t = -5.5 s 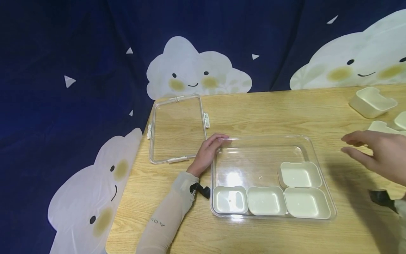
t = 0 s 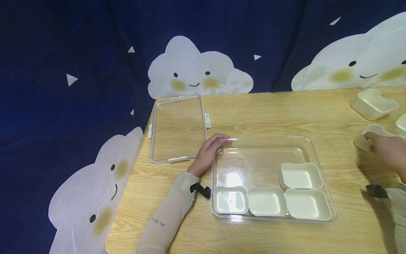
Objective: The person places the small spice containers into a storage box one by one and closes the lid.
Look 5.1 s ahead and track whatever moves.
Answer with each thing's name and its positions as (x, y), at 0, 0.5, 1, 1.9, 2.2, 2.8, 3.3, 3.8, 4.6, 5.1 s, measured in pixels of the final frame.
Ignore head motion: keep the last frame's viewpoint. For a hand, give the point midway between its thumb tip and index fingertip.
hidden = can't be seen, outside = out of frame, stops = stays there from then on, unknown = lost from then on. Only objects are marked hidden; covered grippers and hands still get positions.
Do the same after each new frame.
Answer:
small cream spice container: hidden hidden (363, 138) (354, 134) (352, 133) (345, 129) (339, 126) (329, 122) (315, 121) (306, 124)

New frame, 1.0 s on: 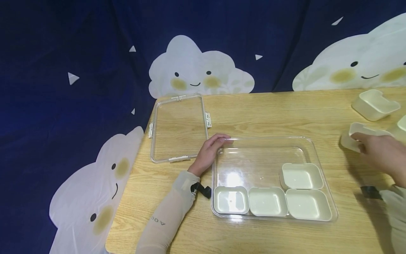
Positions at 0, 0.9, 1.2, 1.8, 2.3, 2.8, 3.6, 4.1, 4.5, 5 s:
small cream spice container: (364, 138) (356, 134) (353, 134) (346, 130) (341, 126) (331, 122) (316, 121) (308, 124) (307, 130) (300, 138)
right hand: (360, 142) (350, 140) (347, 140) (342, 143) (337, 142) (325, 134) (311, 133) (304, 136) (301, 143) (298, 149)

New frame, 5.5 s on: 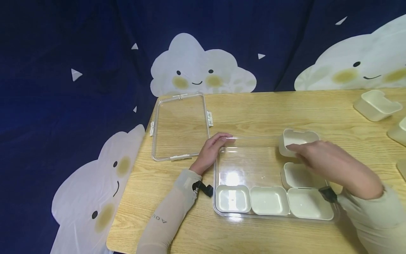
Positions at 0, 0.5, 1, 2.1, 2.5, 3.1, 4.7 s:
small cream spice container: (299, 143) (298, 149) (298, 151) (294, 152) stops
right hand: (294, 153) (292, 158) (291, 159) (288, 163) (287, 162) (290, 157) (319, 144)

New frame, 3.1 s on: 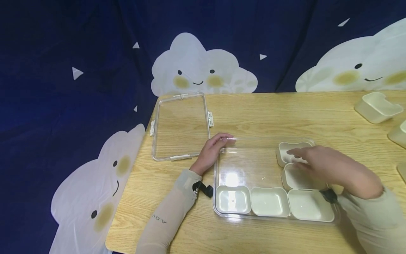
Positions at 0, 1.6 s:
right hand: (291, 158) (320, 146)

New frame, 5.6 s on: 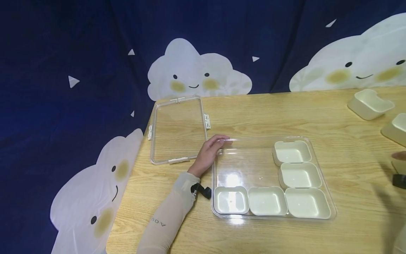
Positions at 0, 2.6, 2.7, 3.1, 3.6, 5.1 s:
small cream spice container: (400, 167) hidden hidden hidden (354, 128) (315, 131)

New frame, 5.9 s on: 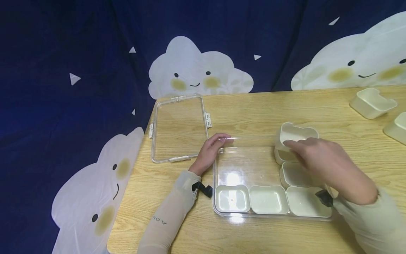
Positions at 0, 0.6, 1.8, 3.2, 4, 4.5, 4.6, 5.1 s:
small cream spice container: (297, 136) (283, 143) (270, 154) (264, 171) stops
right hand: (292, 150) (282, 158) (272, 170) (269, 185) (264, 187) (264, 188) (264, 187) (264, 183)

